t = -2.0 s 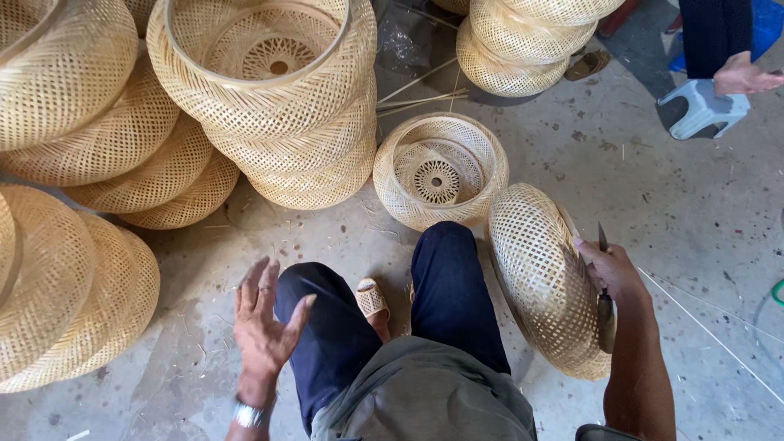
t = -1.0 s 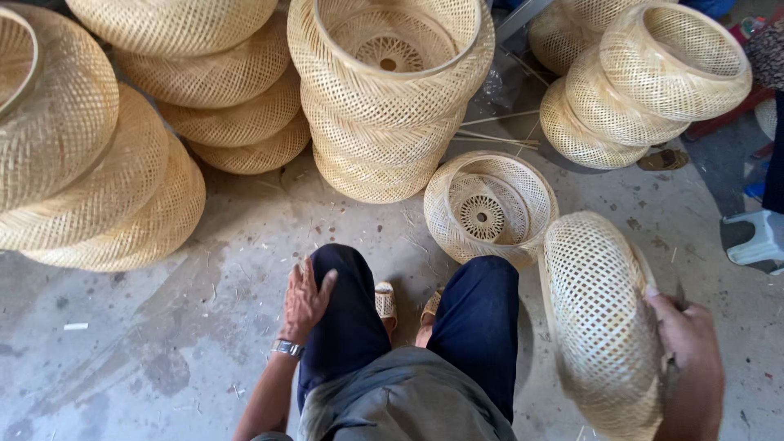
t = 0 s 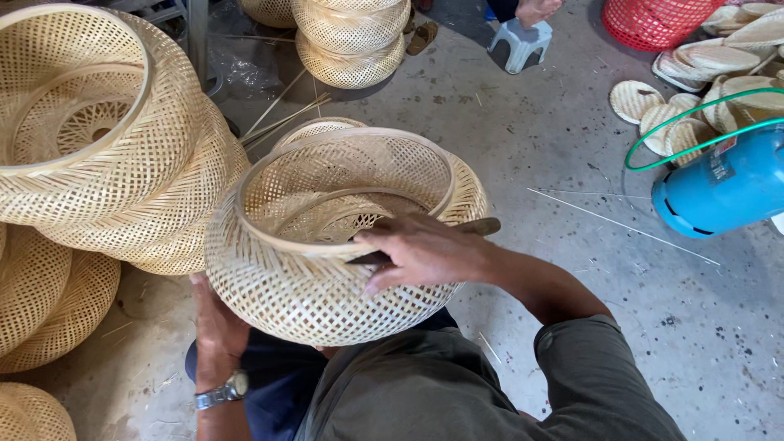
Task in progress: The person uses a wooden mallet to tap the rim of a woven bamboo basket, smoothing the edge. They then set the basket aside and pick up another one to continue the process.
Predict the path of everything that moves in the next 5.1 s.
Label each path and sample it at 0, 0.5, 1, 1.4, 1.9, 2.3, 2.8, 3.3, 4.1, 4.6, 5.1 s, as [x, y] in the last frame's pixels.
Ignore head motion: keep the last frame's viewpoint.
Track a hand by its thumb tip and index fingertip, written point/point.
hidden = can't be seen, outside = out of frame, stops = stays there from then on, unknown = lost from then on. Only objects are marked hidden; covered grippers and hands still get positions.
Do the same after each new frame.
large woven bamboo basket: [345, 235] [348, 244] [347, 236] [346, 230] [314, 170] [296, 172] [255, 164] [262, 162] [287, 166] [285, 169] [338, 146]
knife with wooden handle: [426, 243] [413, 291] [465, 148] [454, 146] [438, 94] [419, 95] [420, 79] [434, 73] [411, 82] [416, 69] [413, 95]
left hand: [189, 277]/[226, 253] [237, 264]/[235, 247] [234, 266]/[227, 248] [228, 269]/[218, 250] [167, 274]/[171, 243] [157, 289]/[154, 255] [146, 285]/[110, 257] [133, 285]/[115, 250] [181, 277]/[177, 263] [173, 282]/[166, 273] [206, 286]/[203, 282]
right hand: [369, 297]/[356, 254] [360, 339]/[351, 285] [399, 149]/[424, 129] [410, 142]/[415, 134] [385, 84]/[389, 67] [350, 87]/[364, 60] [409, 53]/[390, 41] [417, 43]/[400, 33] [382, 74]/[382, 60] [400, 68]/[410, 51] [438, 31]/[416, 11]

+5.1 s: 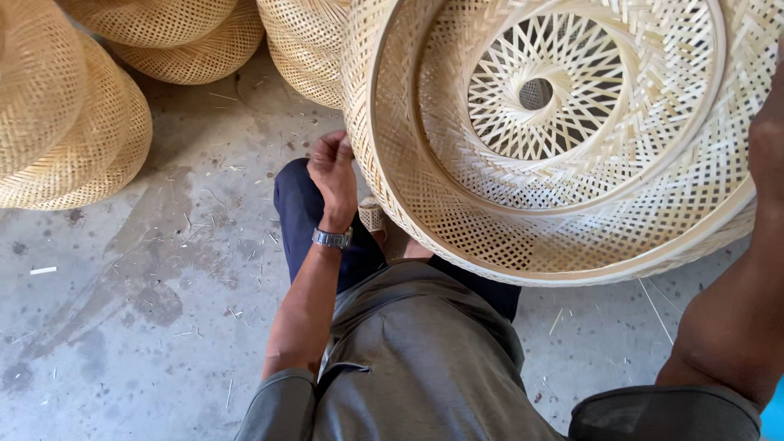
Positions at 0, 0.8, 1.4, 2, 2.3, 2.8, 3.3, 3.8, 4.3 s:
large woven bamboo basket: [551, 110] [551, 77] [274, 40] [175, 97] [141, 115] [163, 81] [176, 83] [166, 84] [158, 87]
knife with wooden handle: [759, 130] [719, 167] [538, 198] [438, 228] [412, 196] [399, 153] [400, 156] [411, 141] [385, 129]
left hand: [348, 138]/[347, 133] outside outside [113, 34]/[111, 0] [56, 46]/[47, 17] [25, 63]/outside [112, 103]/[138, 91] [165, 87]/[163, 70] [165, 88]/[173, 79]
right hand: [776, 80]/[782, 43] [698, 87]/[713, 61] [524, 140]/[506, 133] [419, 183]/[406, 185] [368, 184]/[391, 130] [349, 138]/[381, 94] [356, 129]/[352, 113] [360, 137]/[341, 69] [327, 126]/[308, 39]

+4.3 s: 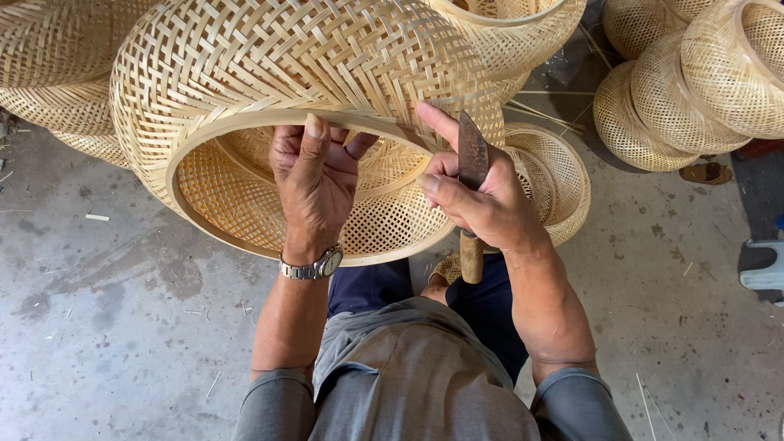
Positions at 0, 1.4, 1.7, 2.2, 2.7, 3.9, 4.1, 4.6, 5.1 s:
large woven bamboo basket: [306, 120] [305, 112] [310, 116] [314, 119] [323, 119] [317, 126] [317, 127] stops
knife with wooden handle: [473, 196] [484, 206] [489, 208] [510, 166] [488, 165] [523, 172] [522, 171] [563, 143] [545, 137]
left hand: [311, 123]/[318, 117] [295, 121]/[302, 114] [300, 125]/[306, 115] [354, 139]/[352, 124] [362, 141]/[362, 121] [387, 156]/[379, 126] [388, 154]/[381, 126] [402, 165]/[391, 129] [399, 165]/[390, 129]
right hand: [427, 182]/[429, 108] [443, 191]/[437, 130] [450, 195]/[438, 137] [489, 153]/[497, 79] [453, 156]/[450, 90] [418, 165]/[439, 139] [418, 170]/[437, 137] [435, 160]/[390, 124] [414, 168]/[370, 131]

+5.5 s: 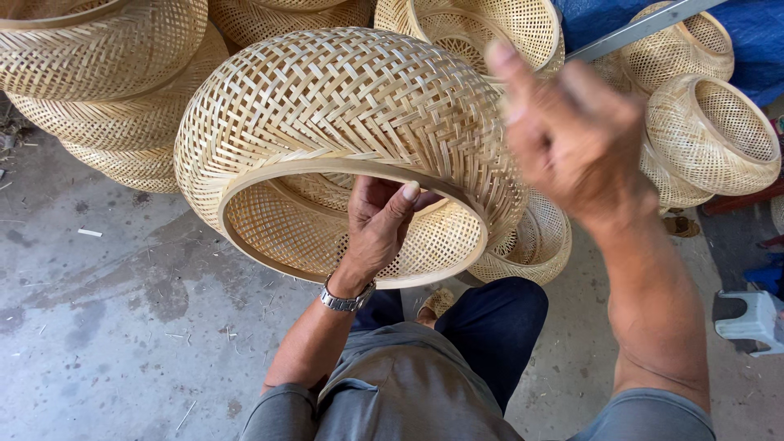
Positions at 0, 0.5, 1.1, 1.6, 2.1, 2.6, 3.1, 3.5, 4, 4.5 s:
knife with wooden handle: [576, 141] [550, 165] [544, 147] [529, 99] [505, 224] [534, 193] [537, 201] [539, 201] [533, 196] [515, 181]
left hand: [408, 191]/[405, 165] [415, 194]/[411, 160] [422, 200]/[418, 169] [404, 191]/[405, 170] [381, 169]/[386, 157] [400, 171]/[396, 149] [409, 178]/[408, 159] stops
right hand: [514, 94]/[502, 50] [446, 199]/[405, 135] [431, 173]/[396, 135] [471, 87]/[477, 13] [458, 194]/[440, 157] [475, 180]/[490, 180] [457, 182]/[476, 174] [465, 171]/[479, 166] [456, 171]/[479, 172] [453, 168]/[468, 168]

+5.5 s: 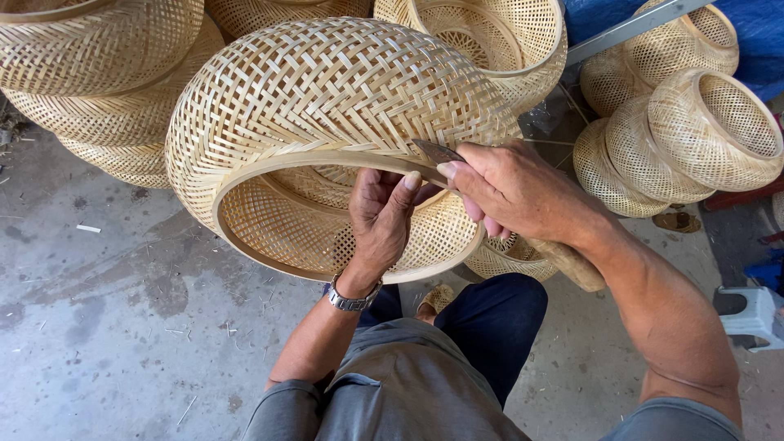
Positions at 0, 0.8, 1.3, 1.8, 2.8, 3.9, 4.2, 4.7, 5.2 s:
knife with wooden handle: [508, 211] [515, 212] [541, 205] [498, 201] [498, 195] [494, 197] [491, 207] [513, 177] [553, 191]
right hand: [450, 169]/[457, 190] [453, 175]/[471, 185] [454, 191]/[473, 173] [447, 196]/[438, 167] [440, 194]/[424, 156] [446, 181]/[434, 148] [444, 197]/[431, 150] [493, 172]/[483, 103] [463, 201]/[448, 130]

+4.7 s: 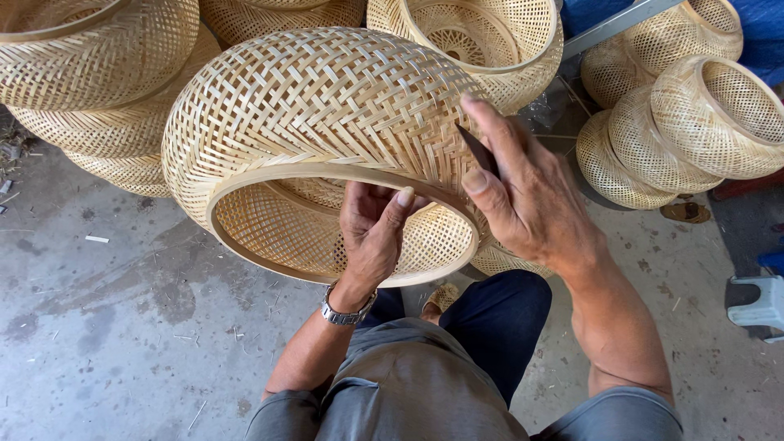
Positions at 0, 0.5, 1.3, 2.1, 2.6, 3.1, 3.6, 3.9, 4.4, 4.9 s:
large woven bamboo basket: [339, 154] [329, 161] [331, 163] [334, 166] [343, 171] stops
knife with wooden handle: [502, 178] [544, 191] [559, 158] [573, 136] [557, 140] [559, 130] [555, 120] [558, 131] [559, 125] [552, 97]
left hand: [404, 192]/[392, 167] [402, 189]/[386, 170] [411, 188]/[404, 175] [394, 185]/[383, 170] [405, 189]/[400, 176] [409, 193]/[406, 177] [410, 192]/[406, 186] [408, 193]/[406, 178] [411, 195]/[408, 181] [400, 192]/[398, 178]
right hand: [482, 174]/[470, 104] [454, 202]/[437, 132] [438, 187]/[391, 146] [479, 138]/[450, 113] [447, 173]/[402, 113] [438, 170]/[385, 131] [447, 125]/[412, 73] [440, 170]/[390, 118] [444, 166]/[391, 140] [481, 91]/[482, 15]

